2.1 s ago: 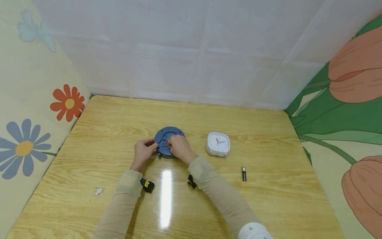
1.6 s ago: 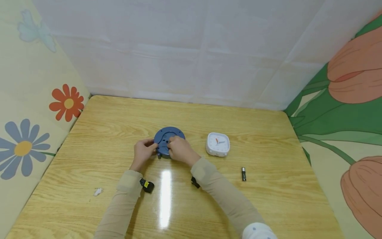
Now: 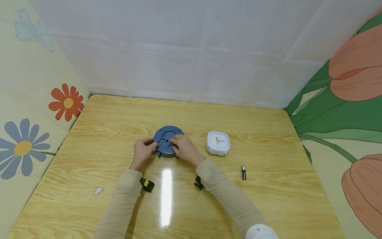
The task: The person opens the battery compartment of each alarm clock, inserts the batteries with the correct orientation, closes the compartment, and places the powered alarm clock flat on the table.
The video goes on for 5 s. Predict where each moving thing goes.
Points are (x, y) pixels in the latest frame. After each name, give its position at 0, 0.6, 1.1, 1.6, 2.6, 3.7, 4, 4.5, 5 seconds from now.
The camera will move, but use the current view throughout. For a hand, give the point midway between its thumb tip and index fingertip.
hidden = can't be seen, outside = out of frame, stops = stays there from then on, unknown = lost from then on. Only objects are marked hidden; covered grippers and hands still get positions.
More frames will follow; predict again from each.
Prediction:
right hand: (171, 144) (176, 144) (181, 139) stops

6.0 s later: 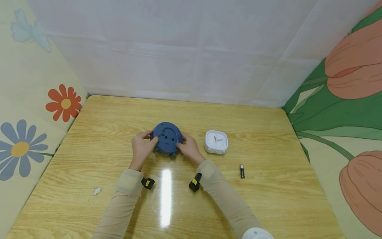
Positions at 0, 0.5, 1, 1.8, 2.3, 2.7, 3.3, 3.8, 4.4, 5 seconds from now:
left hand: (155, 135) (157, 133) (156, 132) (160, 131) (161, 132) (163, 133) stops

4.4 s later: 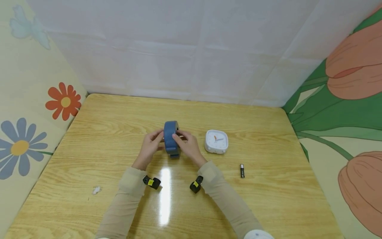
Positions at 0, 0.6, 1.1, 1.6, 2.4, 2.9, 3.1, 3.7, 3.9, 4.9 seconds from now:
left hand: (165, 131) (165, 133) (166, 131) (163, 132) (163, 133) (163, 133) (163, 134) (163, 135) (163, 135) (159, 137)
right hand: (175, 134) (177, 134) (178, 133) (178, 134) (179, 136) (181, 134) (183, 133) (184, 133) (184, 133) (185, 137)

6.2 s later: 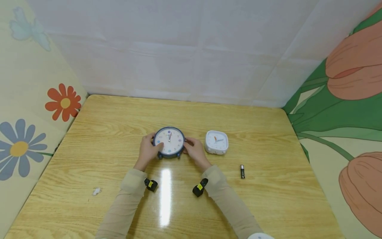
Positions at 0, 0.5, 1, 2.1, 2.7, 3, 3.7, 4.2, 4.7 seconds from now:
left hand: (159, 139) (156, 138) (160, 144) (174, 148) (185, 144) (191, 142) (200, 141) (205, 137) (208, 135)
right hand: (185, 141) (186, 143) (190, 146) (203, 149) (217, 146) (223, 144) (230, 141) stops

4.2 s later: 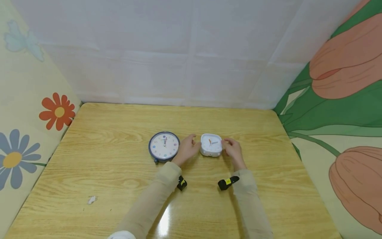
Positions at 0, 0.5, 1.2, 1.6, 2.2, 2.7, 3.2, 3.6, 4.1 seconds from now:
left hand: (200, 139) (203, 138) (205, 140) (205, 141) (206, 142) (206, 144) (207, 143) (209, 144) (210, 144)

